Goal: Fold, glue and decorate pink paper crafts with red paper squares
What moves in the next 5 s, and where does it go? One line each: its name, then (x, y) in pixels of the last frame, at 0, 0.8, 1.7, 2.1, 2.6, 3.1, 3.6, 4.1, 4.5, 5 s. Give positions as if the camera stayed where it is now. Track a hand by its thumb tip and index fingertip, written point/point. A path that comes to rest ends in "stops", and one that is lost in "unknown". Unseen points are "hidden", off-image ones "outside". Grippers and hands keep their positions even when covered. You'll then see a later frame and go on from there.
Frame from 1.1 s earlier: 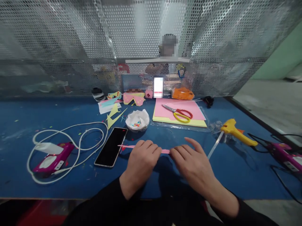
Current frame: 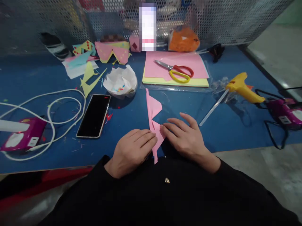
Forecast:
left hand: (154, 143)/(158, 140) (153, 140)/(152, 142) (155, 134)/(151, 137) (154, 133)/(151, 135) (153, 138)/(156, 135) (156, 155)/(157, 138) (156, 158)/(156, 138) (156, 157)/(157, 139) (158, 159)/(157, 139) (158, 160)/(157, 140)
right hand: (167, 130)/(161, 129) (159, 138)/(159, 138) (160, 135)/(164, 139) (161, 135)/(164, 138) (161, 136)/(164, 138) (165, 137)/(163, 133) (163, 150)/(156, 140) (168, 152)/(160, 143) (166, 154)/(160, 142) (164, 156)/(160, 142)

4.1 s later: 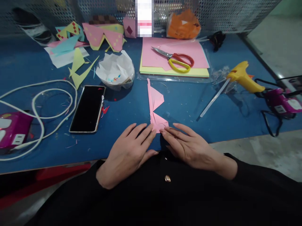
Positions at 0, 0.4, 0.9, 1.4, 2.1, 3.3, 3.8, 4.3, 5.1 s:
left hand: (157, 149)/(157, 131) (158, 151)/(157, 131) (158, 152)/(157, 132) (159, 152)/(157, 131) (159, 151)/(156, 131) (159, 151)/(156, 131) (158, 151)/(156, 131) (160, 151)/(156, 130) (154, 128)/(156, 129)
right hand: (168, 144)/(161, 135) (167, 146)/(161, 134) (164, 148)/(160, 134) (163, 150)/(161, 133) (162, 151)/(161, 133) (161, 151)/(161, 134) (162, 151)/(160, 134) (170, 149)/(166, 134) (175, 134)/(166, 125)

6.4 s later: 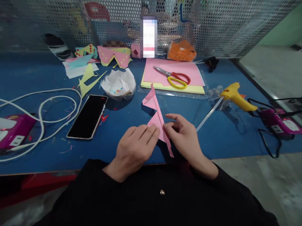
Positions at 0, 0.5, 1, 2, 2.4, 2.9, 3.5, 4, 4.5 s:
left hand: (155, 135)/(159, 129) (154, 137)/(156, 134) (151, 134)/(153, 135) (150, 131)/(149, 133) (156, 140)/(162, 131) (157, 149)/(161, 133) (159, 158)/(157, 135) (160, 157)/(160, 138) (162, 130)/(163, 133)
right hand: (165, 124)/(165, 117) (165, 139)/(160, 136) (165, 134)/(163, 136) (164, 130)/(165, 133) (169, 131)/(168, 123) (156, 160)/(159, 130) (155, 163)/(159, 131) (159, 165)/(163, 128) (171, 142)/(171, 122)

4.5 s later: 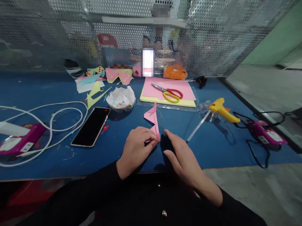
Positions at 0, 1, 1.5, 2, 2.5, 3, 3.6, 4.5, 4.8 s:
pink folded paper glasses: (155, 124) (143, 114) (133, 109) (118, 111) (128, 114) (129, 117) (133, 121) (145, 124) (144, 125)
yellow hot glue gun: (220, 109) (220, 109) (220, 109) (220, 109) (217, 107) (236, 93) (167, 96) (178, 101) (176, 102)
white paper bowl of colored paper bits: (121, 99) (121, 99) (121, 99) (121, 99) (121, 99) (121, 99) (121, 99) (121, 101) (131, 103)
left hand: (157, 139)/(157, 142) (114, 104)/(113, 100) (134, 105)/(137, 112) (124, 104)/(125, 108) (135, 107)/(136, 109) (137, 110)/(137, 114) (139, 116)/(139, 121) (114, 99)/(112, 99) (125, 101)/(124, 102)
right hand: (165, 151)/(165, 132) (165, 112)/(159, 107) (166, 96)/(166, 85) (169, 103)/(167, 93) (221, 113)/(220, 115) (227, 103)/(230, 100) (151, 108)/(159, 103) (161, 110)/(169, 107) (160, 111)/(168, 108)

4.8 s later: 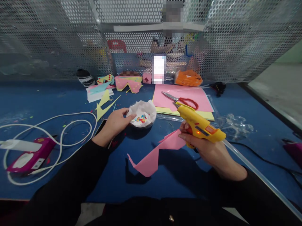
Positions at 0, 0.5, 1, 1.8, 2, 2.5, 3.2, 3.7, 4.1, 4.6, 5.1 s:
pink folded paper glasses: (158, 149) (157, 150) (155, 154) (154, 154) (153, 154) (153, 155) (152, 157) (152, 158) (152, 158) (156, 156) (144, 152)
yellow hot glue gun: (199, 124) (196, 126) (195, 129) (190, 130) (189, 130) (189, 131) (188, 132) (188, 132) (188, 133) (185, 135) (192, 136)
white paper bowl of colored paper bits: (142, 115) (139, 118) (142, 119) (138, 116) (141, 119) (144, 121) (147, 125) (148, 126) (146, 121) stops
left hand: (136, 114)/(134, 113) (127, 121)/(132, 115) (131, 120)/(134, 117) (139, 131)/(138, 133) (133, 131)/(133, 136) (131, 130)/(140, 119) (130, 124)/(141, 122) (129, 128)/(135, 130) (127, 127)/(140, 125) (164, 153)/(166, 148) (154, 139)/(155, 142)
right hand: (178, 133)/(187, 129) (177, 136)/(184, 131) (176, 138)/(182, 134) (172, 138)/(179, 135) (172, 139)/(178, 136) (171, 140)/(177, 137) (171, 141)/(177, 139) (170, 142)/(176, 138) (170, 142)/(176, 138) (166, 145)/(172, 142) (176, 140)/(176, 138)

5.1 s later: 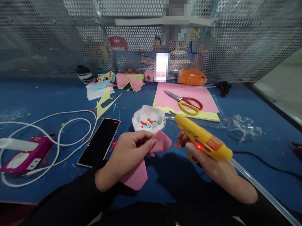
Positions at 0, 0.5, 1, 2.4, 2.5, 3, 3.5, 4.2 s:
yellow hot glue gun: (201, 138) (185, 158) (184, 159) (185, 159) (185, 160) (184, 160) (185, 160) (195, 155)
left hand: (158, 141)/(159, 143) (154, 137)/(157, 137) (155, 138)/(158, 139) (154, 139)/(158, 139) (155, 140)/(158, 140) (155, 139)/(158, 140) (154, 138)/(157, 139) (153, 138)/(154, 139)
right hand: (183, 142)/(182, 140) (174, 172)/(175, 164) (171, 170)/(183, 168) (174, 168)/(184, 170) (172, 168)/(184, 169) (172, 165)/(184, 170) (172, 165)/(182, 169) (182, 165)/(186, 165)

